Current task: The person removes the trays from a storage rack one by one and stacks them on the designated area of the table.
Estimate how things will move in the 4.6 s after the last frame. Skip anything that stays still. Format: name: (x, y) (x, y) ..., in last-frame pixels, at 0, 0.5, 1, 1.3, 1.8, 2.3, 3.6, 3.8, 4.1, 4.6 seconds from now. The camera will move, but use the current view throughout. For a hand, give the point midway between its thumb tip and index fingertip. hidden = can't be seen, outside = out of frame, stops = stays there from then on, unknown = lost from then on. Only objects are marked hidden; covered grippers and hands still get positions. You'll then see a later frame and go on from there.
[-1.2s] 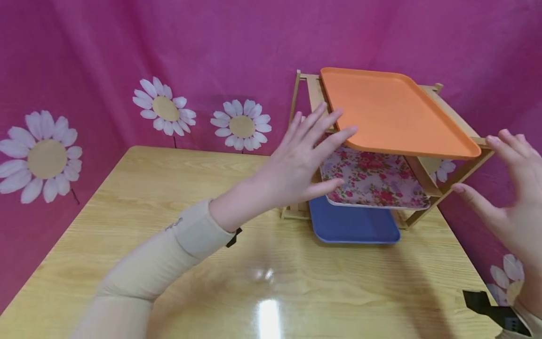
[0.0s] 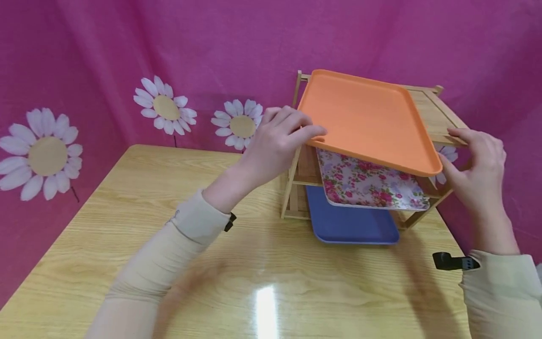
orange plastic tray: (364, 118) (339, 115) (329, 114) (328, 113) (328, 114) (307, 112) (242, 104) (234, 110) (224, 121) (206, 145)
left hand: (318, 132) (278, 124) (265, 122) (285, 142) (322, 160) (291, 147) (177, 101) (166, 104) (151, 116) (139, 143)

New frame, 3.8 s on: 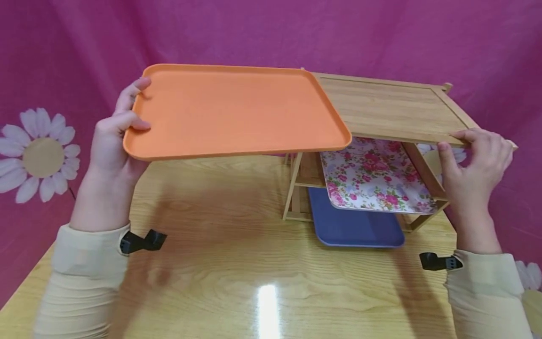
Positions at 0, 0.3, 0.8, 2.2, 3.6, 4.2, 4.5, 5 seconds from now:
orange plastic tray: (233, 109) (223, 121) (205, 145) (223, 183) (229, 186) stops
left hand: (161, 104) (146, 116) (134, 144) (181, 169) (200, 184) (198, 185) (198, 184) (199, 176)

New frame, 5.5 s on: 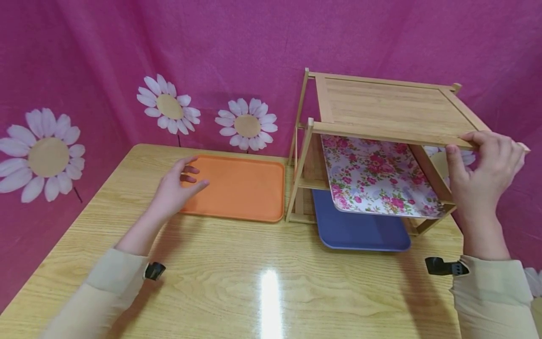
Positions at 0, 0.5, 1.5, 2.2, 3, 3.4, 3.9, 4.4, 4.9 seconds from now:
white floral tray: (379, 171) (379, 171) (379, 171) (379, 171) (376, 172) (371, 177) (364, 185) (363, 194) (363, 196)
left hand: (211, 168) (238, 169) (323, 189) (352, 190) (347, 188) (338, 192) (328, 201) (323, 209) (326, 215)
right hand: (455, 141) (455, 142) (456, 140) (455, 141) (456, 140) (455, 140) (454, 141) (440, 137) (440, 137)

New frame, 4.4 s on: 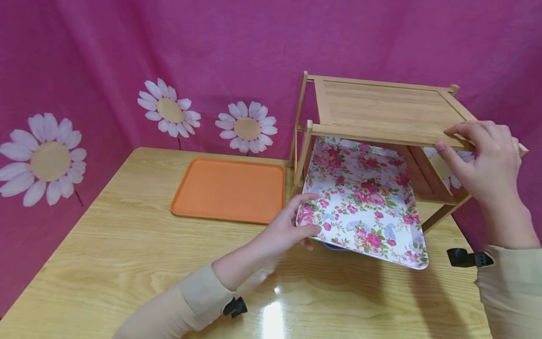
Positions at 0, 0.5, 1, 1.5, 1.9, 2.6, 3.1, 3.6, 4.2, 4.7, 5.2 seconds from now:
white floral tray: (362, 195) (363, 197) (357, 212) (345, 228) (337, 240) (310, 244) (289, 244) (246, 240) (213, 226) (211, 205) (217, 190)
left hand: (322, 210) (326, 217) (315, 228) (291, 238) (277, 233) (244, 212) (233, 205) (204, 200) (174, 189) (173, 175) (181, 167)

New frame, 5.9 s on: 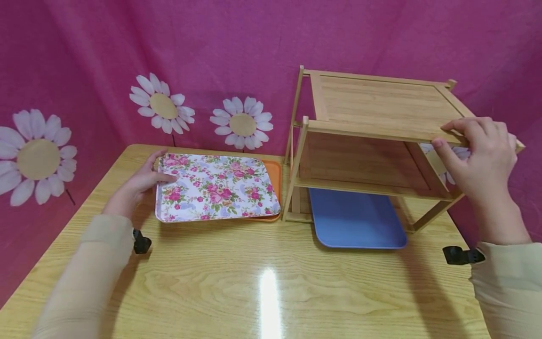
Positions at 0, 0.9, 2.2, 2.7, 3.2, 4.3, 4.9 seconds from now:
white floral tray: (217, 186) (226, 185) stops
left hand: (181, 164) (197, 174) (203, 172) (211, 174) (229, 177) (293, 209) (312, 222)

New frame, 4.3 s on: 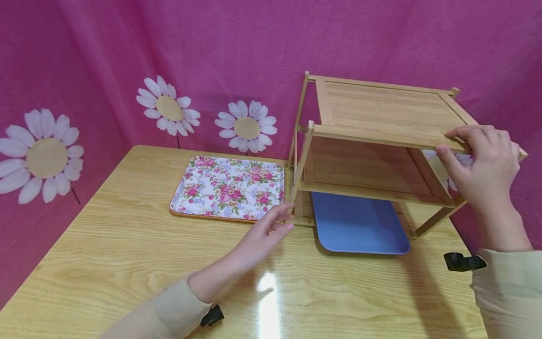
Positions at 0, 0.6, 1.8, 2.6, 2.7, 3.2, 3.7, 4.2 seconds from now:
blue plastic tray: (358, 220) (358, 220) (357, 221) (353, 224) (350, 225) (345, 235) (338, 242) (332, 248)
left hand: (297, 211) (315, 225) (327, 230) (319, 238) (317, 239) (308, 247) (297, 251) (293, 249)

